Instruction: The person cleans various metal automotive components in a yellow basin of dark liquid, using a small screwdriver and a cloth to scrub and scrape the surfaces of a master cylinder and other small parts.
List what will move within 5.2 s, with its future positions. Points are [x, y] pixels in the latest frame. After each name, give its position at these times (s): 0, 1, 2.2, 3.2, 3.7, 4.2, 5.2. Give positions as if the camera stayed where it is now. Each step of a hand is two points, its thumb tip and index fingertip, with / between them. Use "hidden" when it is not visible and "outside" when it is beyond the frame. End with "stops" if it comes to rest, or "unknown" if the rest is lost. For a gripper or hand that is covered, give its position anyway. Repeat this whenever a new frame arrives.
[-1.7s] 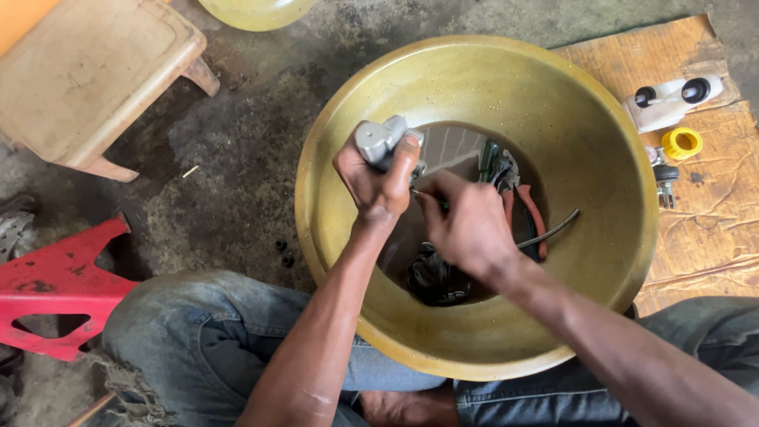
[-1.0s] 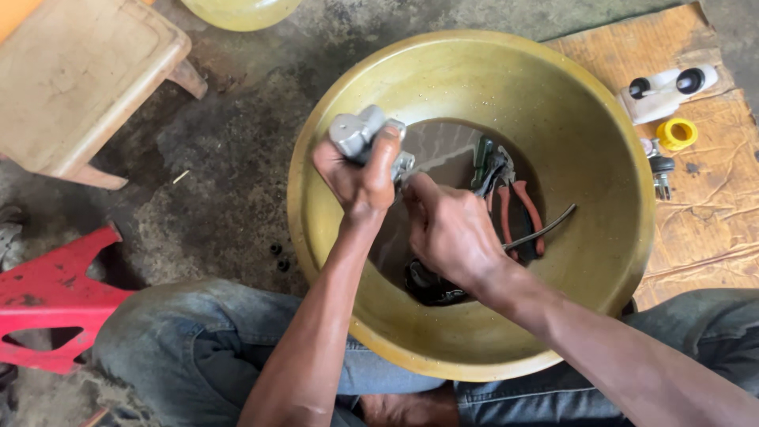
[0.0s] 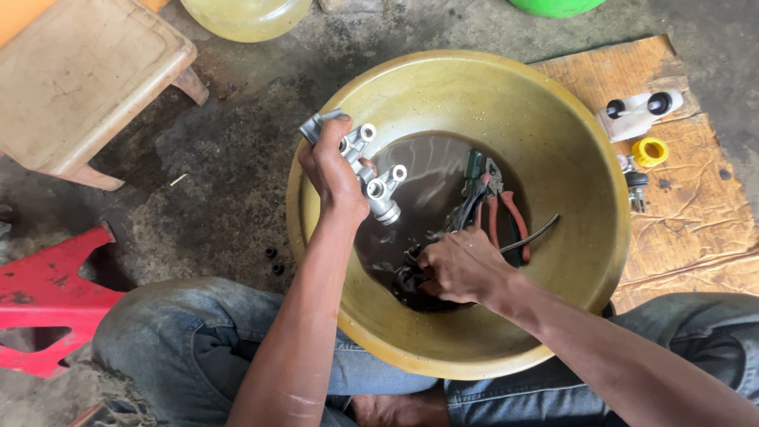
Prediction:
silver metal master cylinder: [358, 165] [359, 168] [381, 181] [393, 180] [388, 179] [390, 184] [388, 172]
small green-handled screwdriver: [455, 232] [468, 288] stops
small dark blue scraping tool: hidden [528, 246] [440, 192] [419, 212] [410, 210] [410, 211] [421, 221]
left hand: [342, 121]/[347, 125] [343, 120]/[351, 129] [379, 136]/[379, 146] [404, 146]/[405, 160] [404, 146]/[403, 160] [399, 139]/[400, 154] [404, 149]/[403, 158]
right hand: [429, 278]/[436, 272] [518, 224]/[519, 212] [428, 207]/[441, 193] [419, 224]/[410, 205] [428, 223]/[422, 197] [416, 223]/[416, 207] [417, 222]/[412, 224]

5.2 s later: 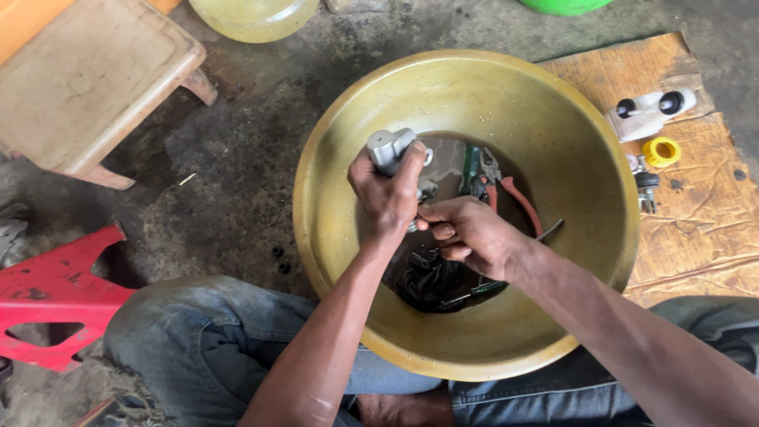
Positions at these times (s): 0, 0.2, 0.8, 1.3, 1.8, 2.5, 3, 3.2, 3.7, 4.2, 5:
small dark blue scraping tool: [432, 221] [437, 204] [436, 222] hidden hidden [430, 219] [430, 209] [430, 203] [453, 197] [438, 203] [428, 208]
left hand: [415, 149]/[414, 157] [414, 147]/[413, 155] [434, 146]/[426, 158] [436, 145]/[423, 155] [434, 156]/[409, 161] [438, 160]/[413, 165] [435, 160]/[421, 160] [408, 144]/[403, 139] [388, 138]/[394, 142] [407, 146]/[410, 146] [415, 154]/[410, 147]
right hand: [427, 222]/[422, 224] [429, 214]/[427, 213] [427, 217]/[423, 220] [429, 212]/[429, 218] [424, 214]/[431, 214] [420, 216]/[427, 227] [420, 215]/[422, 228] [429, 201]/[428, 213] [433, 205]/[428, 192] [423, 211]/[421, 196] [435, 210]/[433, 203]

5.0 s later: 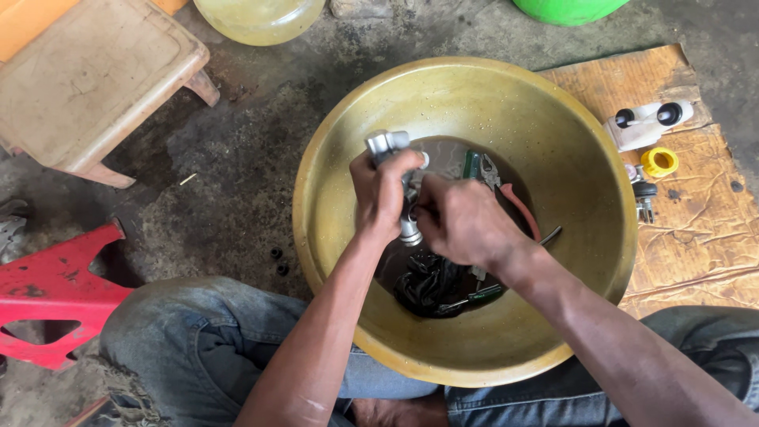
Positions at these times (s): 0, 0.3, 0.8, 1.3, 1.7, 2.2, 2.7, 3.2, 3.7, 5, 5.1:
left hand: [415, 158]/[410, 151] [413, 158]/[408, 145] [416, 163]/[411, 161] [400, 154]/[397, 146] [399, 151]/[395, 150] [393, 152]/[389, 150] [406, 159]/[399, 156] [403, 152]/[395, 151] [417, 158]/[409, 153] [422, 167]/[408, 170] [421, 173]/[409, 178]
right hand: [434, 214]/[432, 207] [425, 218]/[431, 217] [437, 219]/[431, 208] [430, 203]/[427, 214] [424, 210]/[429, 204] [418, 205]/[424, 231] [419, 215]/[420, 219] [415, 222]/[418, 215] [414, 208]/[413, 225] [419, 232]/[409, 218] [433, 239]/[415, 217]

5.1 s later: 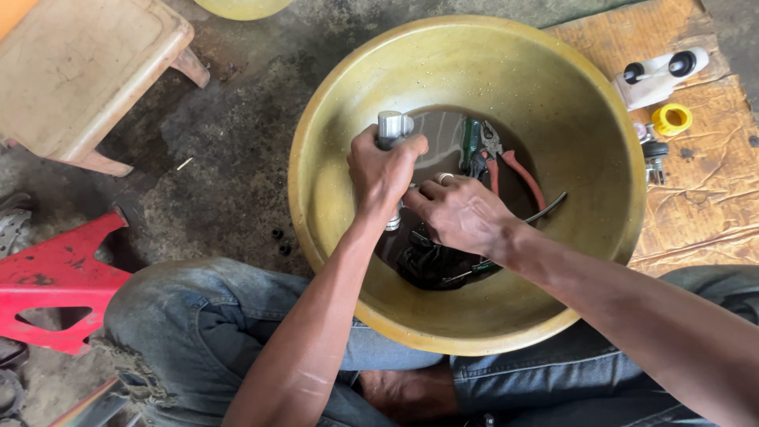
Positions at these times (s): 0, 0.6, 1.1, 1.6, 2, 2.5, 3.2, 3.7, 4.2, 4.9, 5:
small dark blue scraping tool: hidden hidden hidden [432, 201] [438, 196] [447, 189] [436, 184] [434, 185] [433, 181] [428, 187] [427, 188]
left hand: [416, 146]/[405, 152] [415, 141]/[402, 145] [414, 142]/[402, 145] [415, 137]/[404, 130] [411, 137]/[398, 141] [383, 126]/[393, 136] [395, 128]/[400, 132] [406, 130]/[402, 132] [399, 128]/[399, 134] [410, 136]/[405, 128] [403, 133]/[397, 134]
right hand: [433, 214]/[414, 192] [428, 208]/[414, 194] [424, 201]/[419, 195] [422, 200]/[413, 200] [413, 186]/[411, 203] [427, 194]/[430, 208] [423, 195]/[418, 182] [422, 198]/[419, 190] [414, 189]/[429, 194] [421, 198]/[428, 194] [421, 197]/[419, 197]

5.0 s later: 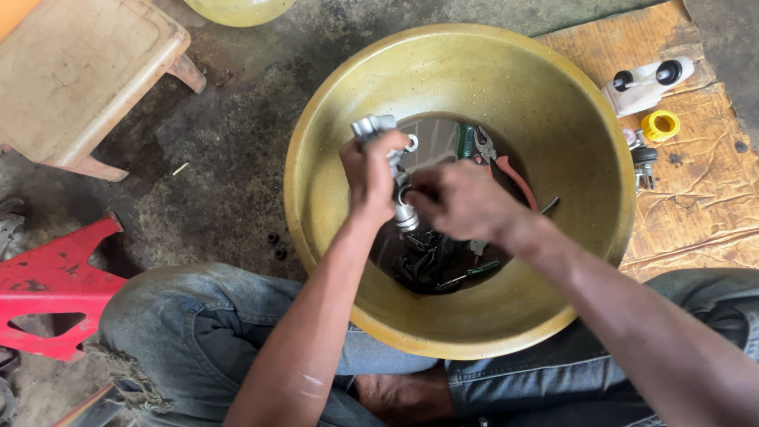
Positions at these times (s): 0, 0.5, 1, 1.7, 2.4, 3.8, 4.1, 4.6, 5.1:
silver metal master cylinder: [391, 170] [396, 171] [396, 171] [390, 171] [387, 172] [390, 168] [389, 168] [383, 155] [390, 172]
small dark blue scraping tool: [425, 192] [427, 194] [426, 191] [463, 178] [452, 181] [430, 193] [415, 202] [424, 208] [433, 195]
left hand: [400, 137]/[394, 139] [409, 146]/[407, 139] [408, 147]/[404, 149] [386, 130]/[387, 137] [368, 136]/[384, 139] [398, 139]/[395, 145] [402, 138]/[395, 145] [390, 138]/[384, 140] [409, 149]/[400, 156]
right hand: [418, 201]/[416, 201] [417, 204]/[426, 199] [420, 202]/[430, 202] [438, 189]/[448, 187] [429, 199]/[419, 187] [416, 205]/[409, 198] [415, 208]/[405, 197] [414, 181]/[410, 192] [430, 212]/[409, 198]

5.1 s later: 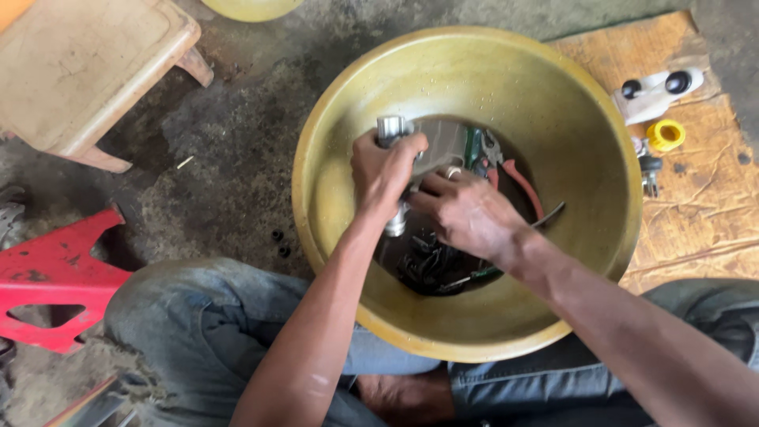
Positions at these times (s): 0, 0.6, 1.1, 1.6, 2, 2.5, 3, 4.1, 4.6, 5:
silver metal master cylinder: [396, 171] [405, 185] [410, 176] [409, 179] [414, 180] [415, 160] [407, 153] [411, 156] stops
small dark blue scraping tool: [439, 195] [452, 178] [480, 146] [457, 170] [452, 172] [458, 166] [449, 169] [432, 179] [443, 184] [439, 201]
left hand: [416, 148]/[406, 155] [420, 167]/[434, 144] [422, 139]/[431, 147] [426, 161]/[413, 142] [432, 161]/[419, 145] [430, 155]/[395, 124] [424, 148]/[404, 123] [438, 156]/[416, 113] [434, 159]/[418, 108] [425, 147]/[417, 105]
right hand: [436, 212]/[415, 197] [429, 195]/[424, 188] [461, 157]/[454, 142] [442, 180]/[435, 167] [441, 182]/[433, 165] [444, 174]/[451, 170] [438, 183]/[440, 174] [435, 186]/[452, 188] [434, 192]/[432, 204] [428, 182]/[421, 196]

